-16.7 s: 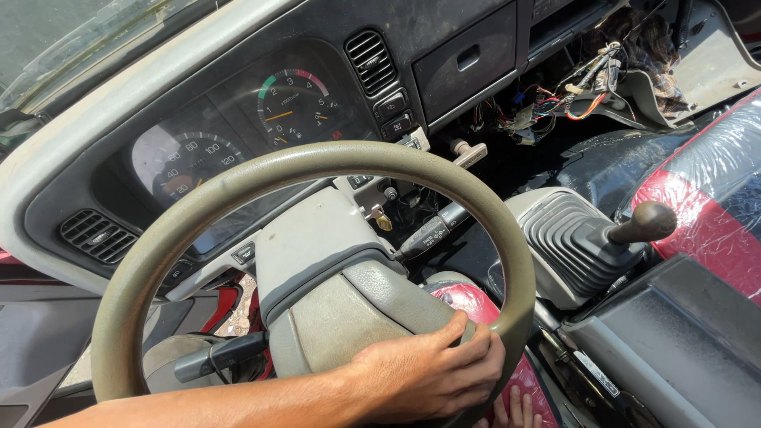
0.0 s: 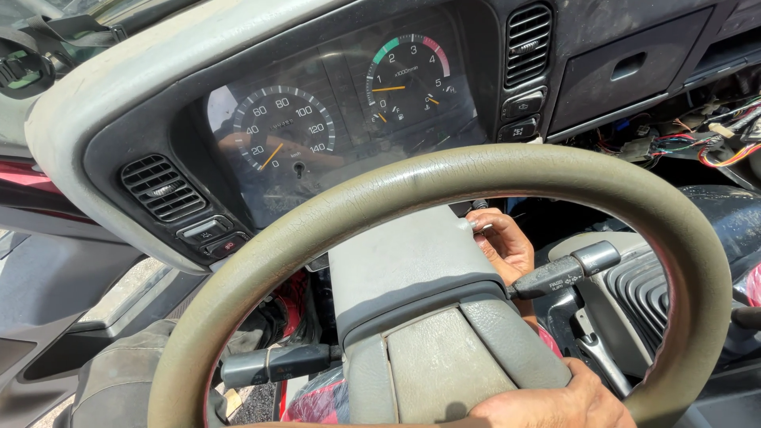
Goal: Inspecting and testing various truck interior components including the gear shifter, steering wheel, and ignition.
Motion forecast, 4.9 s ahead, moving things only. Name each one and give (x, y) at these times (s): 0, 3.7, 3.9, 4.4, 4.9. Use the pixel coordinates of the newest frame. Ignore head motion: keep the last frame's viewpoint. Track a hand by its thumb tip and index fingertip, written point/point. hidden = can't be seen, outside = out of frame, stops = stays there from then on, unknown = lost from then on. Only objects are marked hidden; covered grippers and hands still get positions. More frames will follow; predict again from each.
right hand: (476, 240)/(475, 227) (461, 241)/(460, 230) (459, 242)/(458, 231) (458, 238)/(460, 228) (466, 232)/(460, 229)

